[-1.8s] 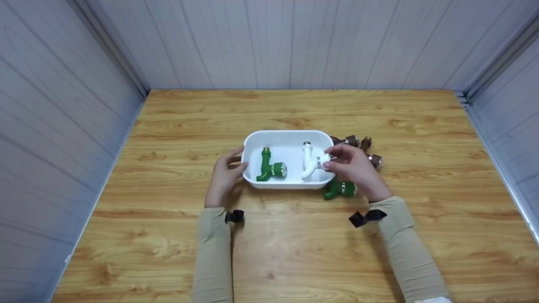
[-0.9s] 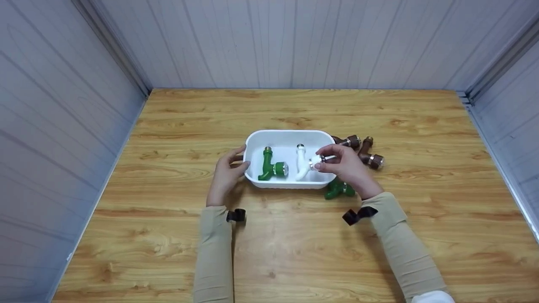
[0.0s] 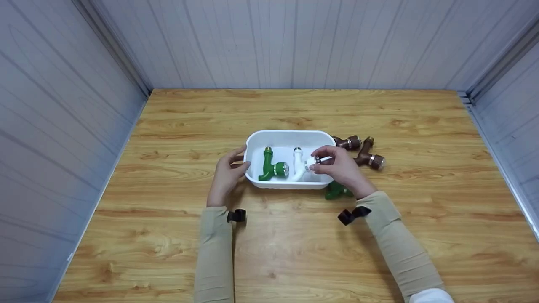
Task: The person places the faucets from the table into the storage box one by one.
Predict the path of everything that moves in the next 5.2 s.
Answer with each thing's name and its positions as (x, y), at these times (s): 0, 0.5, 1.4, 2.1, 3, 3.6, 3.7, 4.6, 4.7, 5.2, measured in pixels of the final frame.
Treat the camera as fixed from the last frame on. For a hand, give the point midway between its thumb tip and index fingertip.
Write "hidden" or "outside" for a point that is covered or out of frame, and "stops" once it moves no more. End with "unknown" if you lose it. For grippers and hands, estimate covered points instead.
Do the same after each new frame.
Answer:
right hand: (309, 161) (306, 162) (303, 162) (301, 163) (301, 168) (302, 167) (302, 166) (301, 159) (301, 157) (305, 150)

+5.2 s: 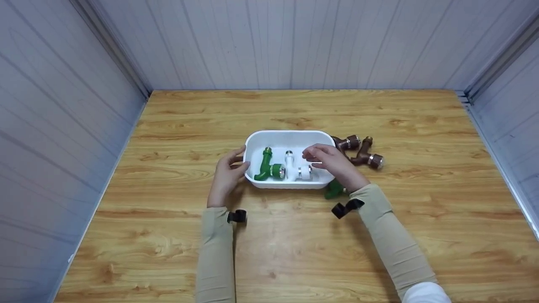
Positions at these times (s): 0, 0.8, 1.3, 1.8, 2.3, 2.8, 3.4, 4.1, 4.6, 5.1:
right hand: (304, 150) (314, 146) (324, 144) (332, 143) (346, 139) (357, 139) (367, 140) (379, 142) (384, 145) (387, 145)

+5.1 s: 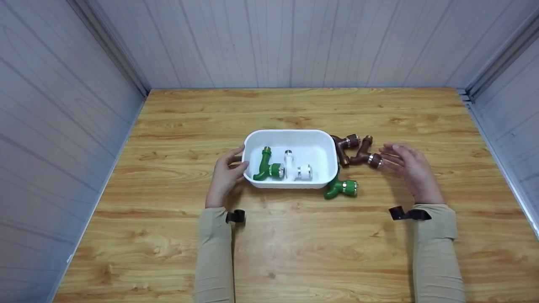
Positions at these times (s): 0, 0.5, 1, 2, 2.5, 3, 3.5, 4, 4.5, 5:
right hand: (387, 145) (382, 148) (375, 153) (373, 157) (374, 156) (373, 155) (374, 156) (380, 155) (385, 152) (383, 150)

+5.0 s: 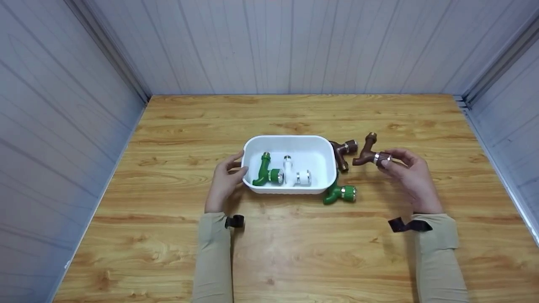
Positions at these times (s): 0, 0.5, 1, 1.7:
brown faucet: (370, 154) (367, 153) (362, 151) (353, 152)
right hand: (381, 156) (380, 154) (376, 153) (365, 154)

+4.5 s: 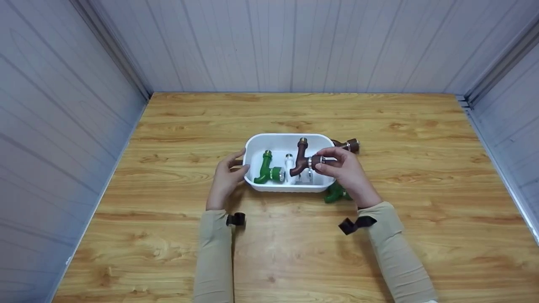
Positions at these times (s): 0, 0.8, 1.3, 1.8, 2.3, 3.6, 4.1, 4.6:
brown faucet: (304, 160) (294, 163) (287, 166) (281, 167) (276, 169) (271, 170) (271, 172) (265, 170)
right hand: (314, 159) (303, 161) (296, 163) (290, 165) (284, 166) (278, 169) stops

